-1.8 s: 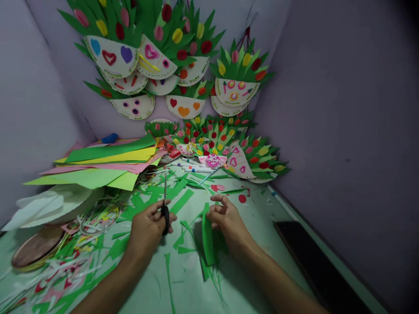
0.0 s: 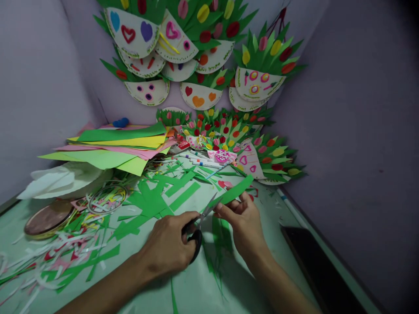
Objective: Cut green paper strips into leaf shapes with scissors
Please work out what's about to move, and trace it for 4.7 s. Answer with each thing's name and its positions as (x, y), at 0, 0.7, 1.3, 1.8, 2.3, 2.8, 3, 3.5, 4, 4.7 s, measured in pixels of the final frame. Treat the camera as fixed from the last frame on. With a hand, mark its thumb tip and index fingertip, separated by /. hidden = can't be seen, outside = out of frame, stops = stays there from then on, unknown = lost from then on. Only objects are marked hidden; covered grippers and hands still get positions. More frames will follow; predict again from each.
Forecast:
black-handled scissors: (196, 226) (196, 223) (196, 224) (196, 223) (190, 214) (192, 215) (193, 215) (196, 224) stops
green paper strip: (234, 192) (234, 191) (228, 192) (228, 193) (220, 198) (205, 210) (212, 205) (220, 199) stops
left hand: (193, 235)/(201, 229) (191, 234)/(200, 238) (190, 235)/(198, 237) (193, 236)/(201, 239) (199, 227)/(200, 218) unknown
right hand: (215, 204)/(225, 191) (216, 202)/(225, 193) (216, 201)/(226, 190) (216, 202)/(226, 190) (209, 209)/(220, 196) (207, 211)/(218, 198) (215, 203)/(228, 193) (223, 199)/(235, 191) stops

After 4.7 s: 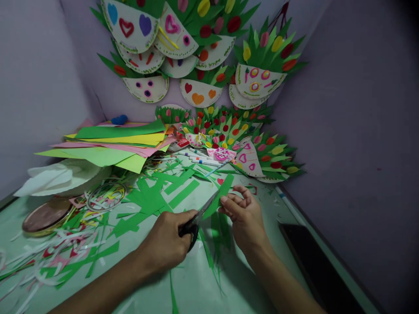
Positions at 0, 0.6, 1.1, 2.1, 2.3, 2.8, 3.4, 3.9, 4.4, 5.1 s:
black-handled scissors: (195, 221) (195, 221) (197, 220) (198, 219) (197, 219) (198, 219) (198, 219) (197, 221) (190, 211) (196, 218)
green paper strip: (219, 196) (217, 198) (217, 203) (213, 208) (212, 209) (211, 212) (211, 213) (211, 215) (212, 215) (207, 216)
left hand: (195, 233)/(204, 236) (196, 233)/(210, 225) (194, 235)/(208, 230) (195, 235)/(209, 228) (193, 234)/(208, 228) (195, 235)/(210, 228) (193, 239)/(206, 237) (198, 240)/(205, 238) (200, 222)/(194, 207) (192, 232)/(207, 217)
right hand: (222, 196)/(236, 188) (220, 197)/(231, 189) (220, 197)/(231, 188) (220, 197)/(231, 187) (220, 197)/(231, 188) (218, 198)/(230, 189) (219, 197)/(231, 188) (219, 200)/(231, 189) (222, 195)/(234, 188) (215, 201)/(228, 193)

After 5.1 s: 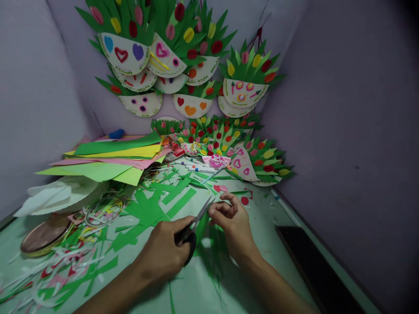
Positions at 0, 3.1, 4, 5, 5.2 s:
black-handled scissors: (193, 227) (180, 212) (192, 227) stops
green paper strip: (181, 203) (197, 204) (222, 189) (223, 189) (219, 191)
left hand: (189, 241)/(203, 225) (190, 223)/(186, 207) (193, 239)/(198, 229) (191, 240)/(197, 242) (191, 241)/(195, 245)
right hand: (209, 209)/(222, 200) (184, 230)/(194, 224) (208, 204)/(217, 200) (208, 204)/(217, 201) (213, 201)/(223, 193)

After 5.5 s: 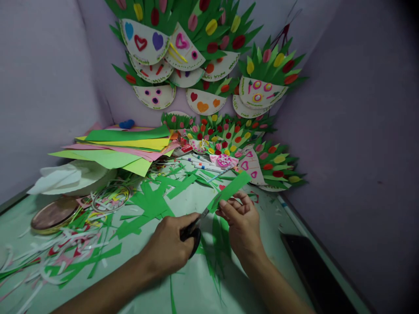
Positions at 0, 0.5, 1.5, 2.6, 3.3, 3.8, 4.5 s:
green paper strip: (230, 190) (230, 190) (227, 195) (221, 197) (221, 203) (219, 204) (217, 210)
left hand: (196, 236)/(202, 238) (196, 237)/(200, 241) (194, 238)/(200, 241) (195, 237)/(209, 228) (196, 239)/(203, 241) (197, 238)/(200, 243) (196, 240)/(206, 241)

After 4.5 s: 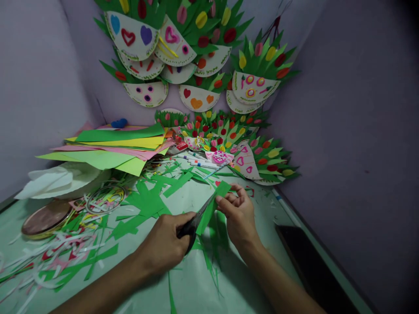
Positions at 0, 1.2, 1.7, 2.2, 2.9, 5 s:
black-handled scissors: (194, 222) (194, 223) (193, 221) (192, 219) (194, 219) (187, 214)
green paper strip: (212, 206) (208, 214) (208, 211) (207, 216) (205, 218) (228, 190)
left hand: (192, 237)/(202, 237) (194, 235)/(203, 235) (195, 234)/(200, 238) (193, 234)/(208, 219) (197, 235)/(210, 226) (196, 229)/(193, 213)
right hand: (217, 196)/(230, 187) (215, 197)/(227, 187) (215, 196)/(226, 187) (214, 198)/(226, 189) (212, 199)/(223, 193) (213, 200)/(225, 193)

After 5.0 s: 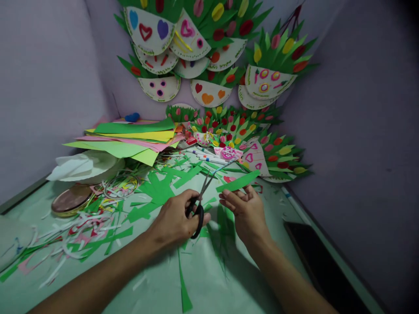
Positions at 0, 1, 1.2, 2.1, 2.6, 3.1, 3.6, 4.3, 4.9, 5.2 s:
black-handled scissors: (198, 203) (203, 212) (203, 211) (202, 211) stops
green paper strip: (239, 182) (243, 181) (240, 182) (240, 182) (237, 182) (234, 184) (233, 184) (230, 188) (228, 188) (227, 190)
left hand: (206, 217)/(203, 203) (200, 220)/(210, 209) (199, 221)/(210, 212) (200, 222)/(208, 223) (201, 220)/(212, 211) (201, 221)/(212, 214) (202, 221)/(210, 224) stops

